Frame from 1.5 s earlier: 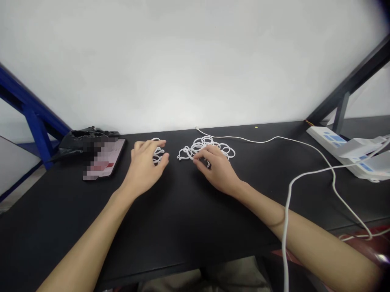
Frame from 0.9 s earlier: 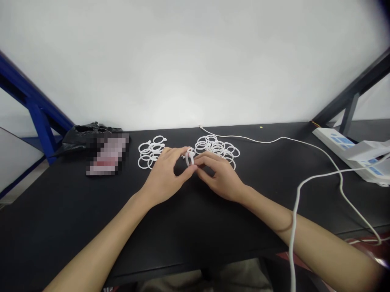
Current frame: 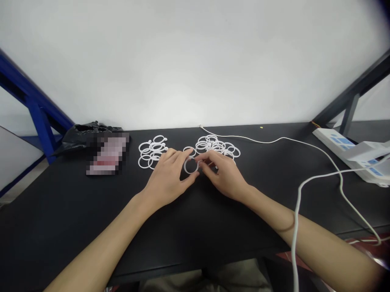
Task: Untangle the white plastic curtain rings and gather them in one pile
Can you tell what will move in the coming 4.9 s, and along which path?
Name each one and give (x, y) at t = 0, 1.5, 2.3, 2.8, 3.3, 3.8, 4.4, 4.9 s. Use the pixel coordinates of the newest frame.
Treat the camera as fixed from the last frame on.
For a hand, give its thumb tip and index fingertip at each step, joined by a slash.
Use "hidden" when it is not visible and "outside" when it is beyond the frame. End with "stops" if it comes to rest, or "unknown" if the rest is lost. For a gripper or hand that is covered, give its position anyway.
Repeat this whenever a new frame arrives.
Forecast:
white plastic curtain ring: (191, 165) (168, 154) hidden hidden hidden hidden hidden hidden
white plastic curtain ring: (189, 152) (193, 153) (192, 163) (191, 168) (192, 168) (182, 160) (136, 155) (135, 157)
left hand: (196, 171)/(194, 151) (180, 157)/(179, 145) (194, 170)/(195, 149) (189, 175)/(195, 147) (192, 175)/(196, 150) (186, 162)/(185, 152) (144, 153)/(140, 147) (147, 152)/(150, 144)
right hand: (201, 163)/(195, 162) (200, 160)/(198, 158) (198, 166)/(194, 152) (200, 166)/(192, 161) (200, 165)/(196, 166) (202, 163)/(196, 151) (207, 154)/(204, 147) (208, 155)/(205, 150)

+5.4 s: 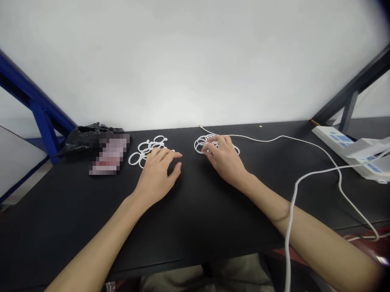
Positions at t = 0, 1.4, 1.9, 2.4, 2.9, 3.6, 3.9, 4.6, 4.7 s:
white plastic curtain ring: (204, 148) (187, 167) (141, 145) (136, 154) (132, 155) stops
white plastic curtain ring: hidden hidden hidden hidden (196, 151) (189, 167) (188, 168) (189, 170) (186, 167)
left hand: (178, 163)/(182, 158) (190, 176)/(189, 161) (147, 147)/(142, 137) (141, 152)/(132, 142) (177, 162)/(179, 149) (191, 174)/(192, 157) (193, 174)/(188, 161) (194, 175)/(190, 166) (190, 171)/(186, 160)
right hand: (207, 151)/(203, 151) (199, 166)/(194, 169) (201, 163)/(197, 153) (206, 157)/(204, 150) (204, 156)/(200, 156) (198, 161)/(195, 163) (200, 167)/(192, 160) (199, 166)/(193, 163) (198, 166)/(192, 157)

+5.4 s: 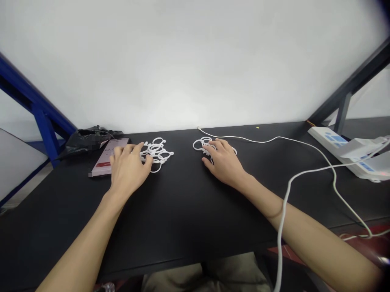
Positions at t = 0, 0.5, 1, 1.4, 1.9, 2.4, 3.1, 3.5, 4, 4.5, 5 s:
white plastic curtain ring: hidden hidden hidden hidden (208, 154) (204, 157) (190, 166) (186, 167) (183, 174) (185, 171) (186, 170)
left hand: (149, 154)/(144, 144) (163, 159)/(168, 151) (172, 164)/(177, 159) (172, 165)/(178, 162) (173, 165)/(179, 162) (178, 166)/(180, 155) (185, 169)/(184, 169) (181, 165)/(181, 165) (180, 166)/(182, 165) (190, 176)/(188, 158) (191, 176)/(187, 162)
right hand: (205, 157)/(204, 147) (207, 156)/(205, 154) (206, 156)/(204, 148) (209, 158)/(212, 151) (211, 155)/(210, 148) (199, 161)/(196, 151) (196, 157)/(192, 157) (201, 164)/(191, 155) (192, 174)/(185, 168) (194, 168)/(191, 166) (194, 168)/(188, 165)

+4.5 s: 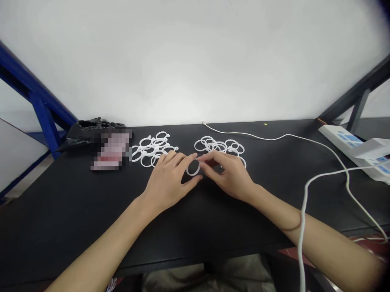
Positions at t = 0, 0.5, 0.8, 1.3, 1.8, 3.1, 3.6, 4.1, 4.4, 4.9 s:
white plastic curtain ring: (193, 168) (193, 167) (194, 168) (194, 166) (170, 144) hidden hidden hidden hidden hidden
white plastic curtain ring: hidden hidden hidden hidden hidden (216, 154) (205, 157) (202, 153) (203, 151) (203, 149)
left hand: (198, 174)/(195, 155) (199, 174)/(195, 159) (199, 176)/(194, 160) (198, 171)/(194, 156) (176, 147)/(169, 139) (194, 154)/(197, 146) (197, 154)/(196, 152) (195, 154)/(193, 155) stops
right hand: (202, 165)/(199, 163) (203, 165)/(197, 162) (204, 166)/(198, 164) (205, 164)/(198, 162) (210, 155)/(207, 145) (212, 151)/(212, 151) (206, 159)/(204, 148) (209, 158)/(211, 154) (213, 150)/(211, 144) (217, 149)/(213, 148)

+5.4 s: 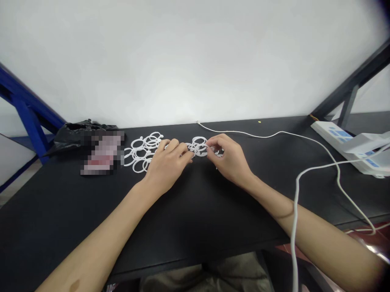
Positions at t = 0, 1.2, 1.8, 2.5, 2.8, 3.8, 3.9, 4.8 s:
white plastic curtain ring: (196, 149) (191, 148) (193, 152) (193, 154) (192, 156) (152, 148) hidden hidden
white plastic curtain ring: hidden hidden hidden hidden hidden (190, 149) (190, 149) (189, 158)
left hand: (190, 156)/(190, 157) (191, 155)/(192, 154) (196, 159)/(197, 159) (199, 159)/(193, 147) (199, 160)/(195, 146) (154, 148)/(153, 137) (156, 148)/(157, 136) (193, 163)/(192, 149)
right hand: (209, 149)/(206, 147) (212, 144)/(212, 137) (205, 151)/(197, 145) (203, 152)/(198, 151) (203, 153)/(197, 153) (197, 159)/(193, 150) stops

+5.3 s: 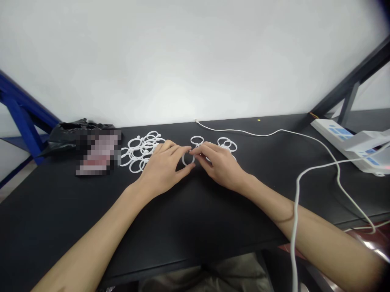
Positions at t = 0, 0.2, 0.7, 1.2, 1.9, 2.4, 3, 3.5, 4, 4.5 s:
white plastic curtain ring: (188, 158) (188, 158) (147, 137) hidden hidden hidden hidden hidden hidden hidden
white plastic curtain ring: (197, 140) (197, 140) (197, 140) (197, 140) (197, 140) (189, 150) (187, 160) (187, 163) (161, 155) (163, 157)
left hand: (192, 163)/(190, 151) (192, 163)/(191, 151) (155, 138)/(150, 129) unknown
right hand: (197, 156)/(191, 156) (197, 155)/(191, 155) (199, 152)/(196, 143) (201, 154)/(200, 146) (197, 154)/(196, 144) (199, 154)/(190, 154) (198, 161)/(189, 156) (199, 157)/(191, 158) (202, 152)/(200, 143) (207, 150)/(205, 144)

